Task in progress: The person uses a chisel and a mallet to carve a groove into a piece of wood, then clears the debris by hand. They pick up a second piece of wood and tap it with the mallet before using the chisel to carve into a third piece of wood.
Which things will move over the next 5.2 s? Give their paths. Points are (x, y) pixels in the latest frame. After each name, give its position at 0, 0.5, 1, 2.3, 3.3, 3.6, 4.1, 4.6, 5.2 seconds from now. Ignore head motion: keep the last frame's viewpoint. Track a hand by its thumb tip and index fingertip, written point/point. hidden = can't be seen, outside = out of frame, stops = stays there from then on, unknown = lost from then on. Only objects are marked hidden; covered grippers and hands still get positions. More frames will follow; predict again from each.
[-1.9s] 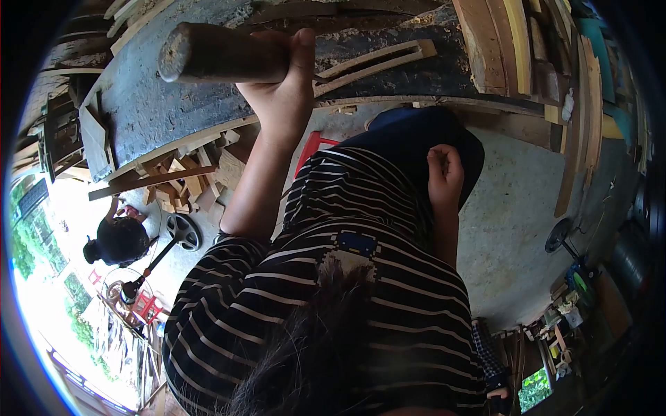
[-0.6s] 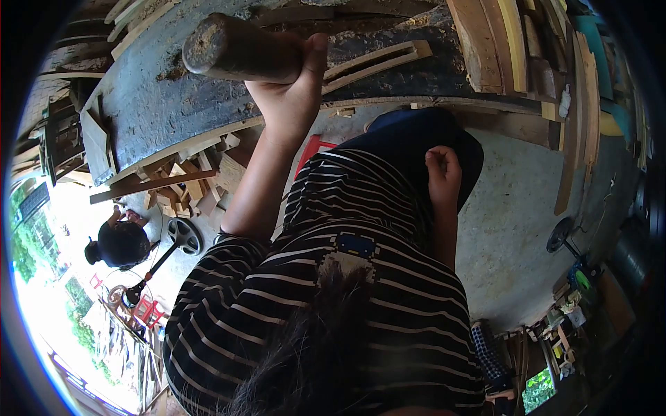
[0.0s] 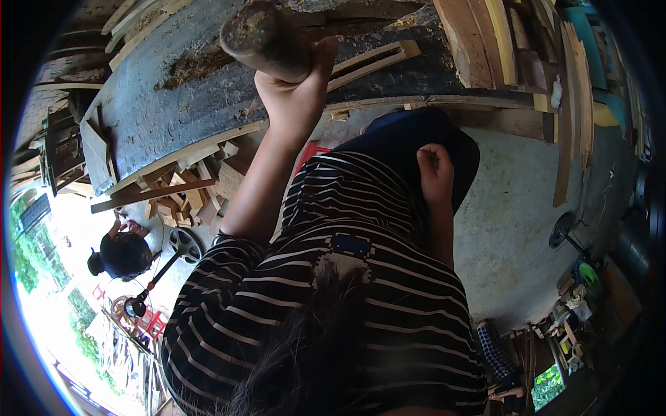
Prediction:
wooden-handled chisel: (291, 59) (280, 62) (282, 75) (285, 60) (260, 57) (273, 56) (288, 64) (295, 67) (302, 69)
yellow wooden stick (mallet): (503, 35) (503, 35) (503, 35) (503, 35) (487, 32) outside (309, 22) (246, 70) (253, 5)
left hand: (329, 44)/(316, 49) (302, 46)/(287, 42) (309, 50)/(296, 49) (311, 37)/(302, 43) (286, 38)/(278, 37) (297, 37)/(290, 42) (322, 50)/(304, 41) (315, 51)/(298, 38) (335, 61)/(321, 52)
right hand: (420, 152)/(421, 150) (421, 158)/(423, 157) (422, 164)/(423, 163) (423, 160)/(424, 159) (483, 61)/(489, 54) (526, 55)/(499, 17) (486, 186)/(527, 39) (394, 196)/(407, 64) (410, 232)/(465, 41)

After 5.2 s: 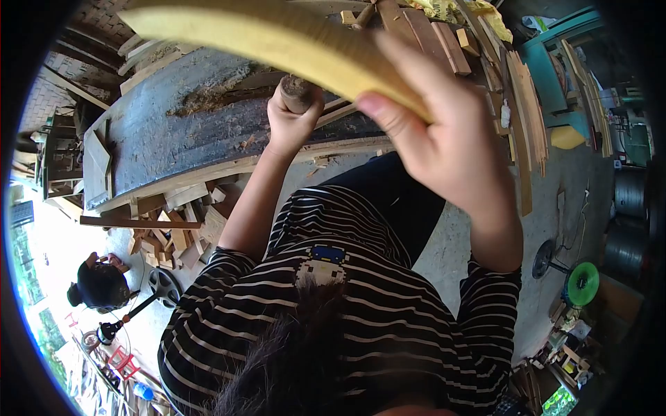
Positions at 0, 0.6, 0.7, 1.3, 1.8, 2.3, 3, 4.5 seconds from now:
wooden-handled chisel: (299, 99) (280, 87) (280, 86) (282, 88) (282, 92) (278, 90) (284, 86) (274, 100)
yellow wooden stick (mallet): (291, 40) (407, 60) (407, 60) (381, 65) (286, 64) (271, 53) (321, 24) (315, 44)
left hand: (321, 94)/(312, 87) (302, 78)/(295, 79) (302, 78)/(295, 79) (306, 79)/(298, 85) (307, 81)/(290, 70) (306, 83)/(288, 69) (308, 81)/(294, 76) (296, 87)/(286, 83)
right hand: (357, 110)/(365, 42) (443, 110)/(447, 61) (441, 114)/(448, 67) (424, 116)/(432, 62) (336, 98)/(341, 48) (324, 98)/(293, 56) (342, 62)/(319, 20) (339, 93)/(333, 43)

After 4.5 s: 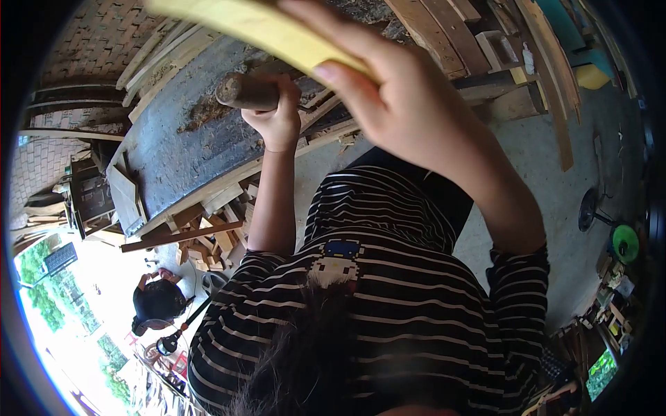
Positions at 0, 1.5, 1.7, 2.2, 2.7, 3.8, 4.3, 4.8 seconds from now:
wooden-handled chisel: (268, 97) (250, 92) (264, 81) (276, 78) (281, 79) (296, 73) (277, 78) (261, 83)
yellow wooden stick (mallet): (276, 31) (368, 44) (368, 44) (367, 42) (366, 40) outside (133, 0) (144, 22)
left hand: (287, 77)/(276, 75) (265, 73)/(256, 76) (283, 64)/(270, 65) (294, 63)/(284, 60) (299, 66)/(287, 61) (315, 62)/(307, 59) (320, 61)/(295, 54) (318, 70)/(298, 61)
right hand: (324, 78)/(296, 23) (387, 92)/(384, 58) (389, 94)/(385, 60) (386, 91)/(383, 60) (387, 92)/(383, 61) (407, 49)/outside (276, 69)/(172, 17) (293, 81)/(235, 36)

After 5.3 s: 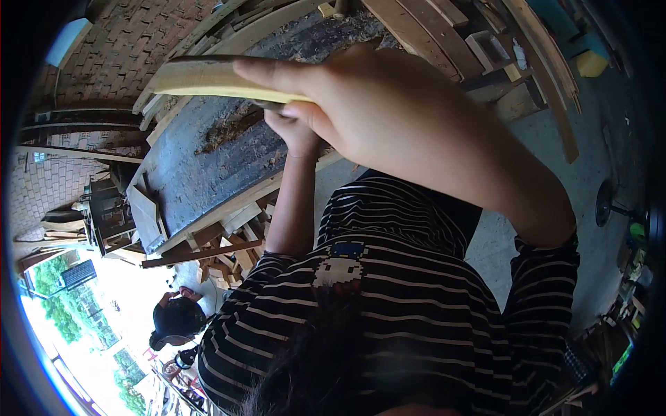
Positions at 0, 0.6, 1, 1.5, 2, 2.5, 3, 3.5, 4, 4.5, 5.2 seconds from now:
wooden-handled chisel: (277, 107) (292, 100) (290, 103) (296, 103) (289, 139) (326, 191) (270, 120) (301, 135) (400, 156) (394, 170) (381, 171)
yellow wooden stick (mallet): (234, 81) (250, 68) (242, 75) (256, 70) (355, 55) (355, 53) (411, 46) (386, 55) (406, 58) stops
slotted wooden piece: (341, 107) (341, 107) (341, 107) (341, 107) (341, 107) (343, 114) (352, 94) (352, 94) (351, 106) (349, 112) (349, 112)
left hand: (318, 89)/(297, 83) (322, 83)/(299, 72) (321, 83)/(294, 75) (319, 87)/(296, 80) (306, 118)/(287, 119) (333, 159)/(324, 169) (282, 105)/(264, 102) (324, 116)/(305, 115) (370, 200)/(388, 168) outside outside
right hand: (297, 109)/(260, 76) (312, 93)/(269, 52) (307, 104)/(267, 68) (322, 106)/(288, 70) (377, 84)/(369, 54) (373, 89)/(361, 59) (423, 82)/(423, 55) (398, 100)/(398, 74) (430, 148)/(408, 137) (406, 203)/(402, 173) (389, 210)/(391, 171)

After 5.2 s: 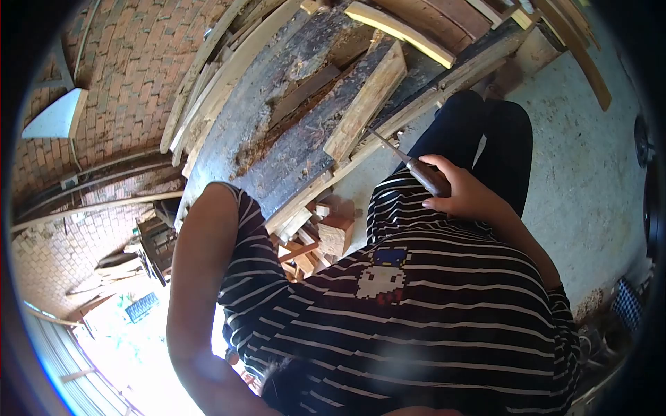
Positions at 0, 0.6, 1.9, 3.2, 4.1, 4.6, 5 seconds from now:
left hand: outside (277, 412)/(295, 412) (273, 326)/(326, 359) (361, 141)/(360, 141) (369, 136)/(360, 135) (360, 134)/(358, 137) (362, 138)/(353, 140)
right hand: (429, 203)/(423, 161) (431, 187)/(428, 158) (429, 185)/(429, 161) (426, 179)/(422, 150) (438, 181)/(437, 155) (442, 188)/(438, 158) (435, 180)/(432, 152)

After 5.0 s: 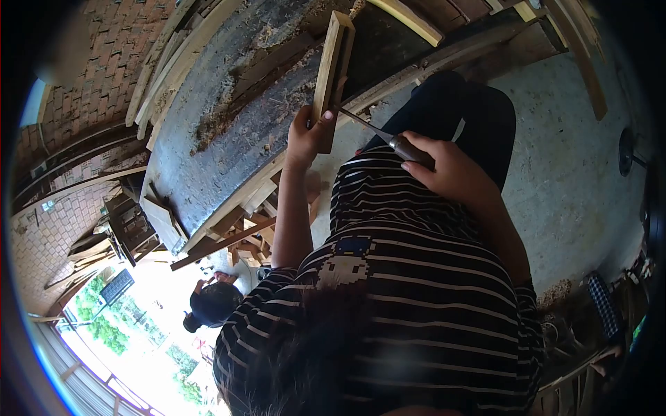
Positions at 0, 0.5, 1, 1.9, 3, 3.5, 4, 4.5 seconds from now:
wooden-handled chisel: (391, 140) (394, 102) (380, 79) (384, 80) (381, 131) (419, 103) (410, 122) (411, 129)
slotted wooden piece: (332, 80) (333, 82) (334, 81) (349, 84) (346, 86) (344, 81) (308, 59) (313, 70)
left hand: (330, 113)/(321, 115) (311, 110)/(318, 110) (321, 112)/(322, 114) (327, 125)/(323, 113) (326, 124)/(323, 112) (329, 122)/(320, 108) (290, 109)/(267, 90) (304, 116)/(283, 100)
right hand: (409, 166)/(407, 135) (422, 123)/(407, 92) (413, 75)/(389, 61) (384, 89)/(406, 70) (398, 137)/(424, 140) (417, 128)/(435, 126) (416, 151)/(423, 135) (423, 157)/(427, 137)

